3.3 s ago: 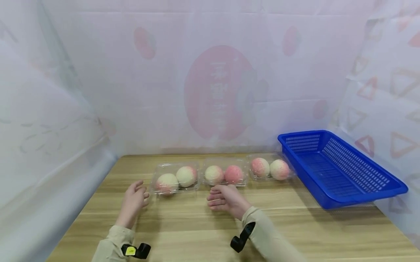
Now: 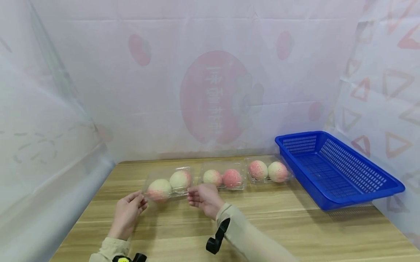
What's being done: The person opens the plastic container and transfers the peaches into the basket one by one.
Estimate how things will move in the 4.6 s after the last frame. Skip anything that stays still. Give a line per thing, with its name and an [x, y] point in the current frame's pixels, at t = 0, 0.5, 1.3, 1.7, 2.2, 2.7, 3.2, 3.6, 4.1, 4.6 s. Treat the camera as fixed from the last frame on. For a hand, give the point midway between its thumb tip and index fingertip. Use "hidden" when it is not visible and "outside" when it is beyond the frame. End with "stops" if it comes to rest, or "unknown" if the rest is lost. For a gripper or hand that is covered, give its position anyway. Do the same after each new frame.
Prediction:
clear plastic clamshell container: [169, 183] [174, 181] [184, 180] [194, 185] [209, 192] [220, 203] [224, 208] [224, 210] [223, 212] [223, 213]
cream and pink peach: [180, 181] [187, 177] [197, 177] [207, 182] [221, 189] [232, 198] [235, 203] [234, 206] [234, 209] [233, 209]
cream and pink peach: [159, 190] [166, 187] [175, 186] [184, 192] [197, 198] [208, 208] [212, 214] [212, 216] [212, 219] [211, 220]
left hand: [138, 193] [143, 189] [153, 187] [161, 194] [176, 201] [186, 211] [191, 217] [191, 218] [191, 221] [191, 222]
right hand: [182, 190] [190, 186] [202, 188] [214, 194] [232, 205] [245, 217] [250, 221] [248, 223] [246, 225] [245, 226]

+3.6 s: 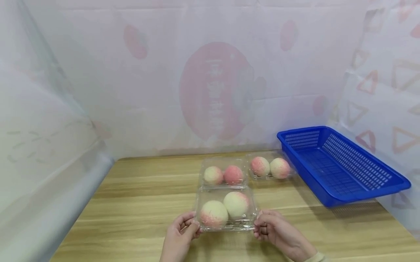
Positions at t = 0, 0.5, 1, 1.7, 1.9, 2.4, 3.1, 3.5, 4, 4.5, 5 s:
left hand: [193, 217] [192, 219] [192, 221] [190, 210] [193, 210] [201, 215] [201, 216] [201, 216] [200, 216] stops
right hand: [251, 222] [249, 224] [247, 225] [256, 209] [247, 198] [225, 215] [222, 217] [221, 216] [220, 216] [219, 219] [216, 221]

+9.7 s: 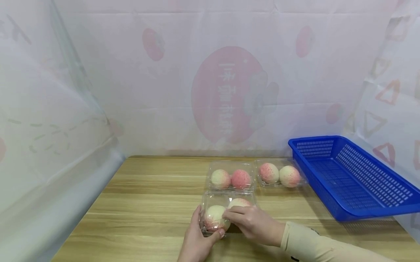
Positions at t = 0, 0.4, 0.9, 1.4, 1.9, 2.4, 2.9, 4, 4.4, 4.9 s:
right hand: [221, 218] [221, 218] [220, 220] [219, 219] [219, 218] [220, 216] [217, 204] [220, 181] [226, 173] [228, 162]

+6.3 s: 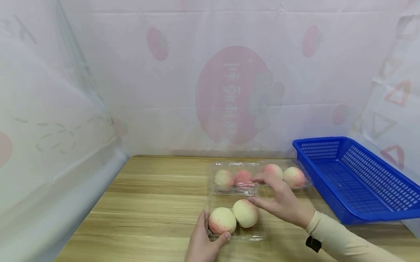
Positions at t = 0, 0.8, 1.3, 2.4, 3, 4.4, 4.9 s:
cream and pink peach: [245, 213] [245, 213] [247, 213] [246, 216] [246, 216] [249, 208] [257, 199]
right hand: [244, 189] [240, 205] [238, 208] [235, 216] [235, 216] [239, 207] [247, 198]

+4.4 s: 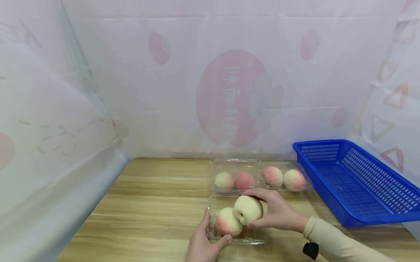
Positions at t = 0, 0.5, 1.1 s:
cream and pink peach: [249, 210] [257, 201] hidden
right hand: [239, 209] [247, 200] unknown

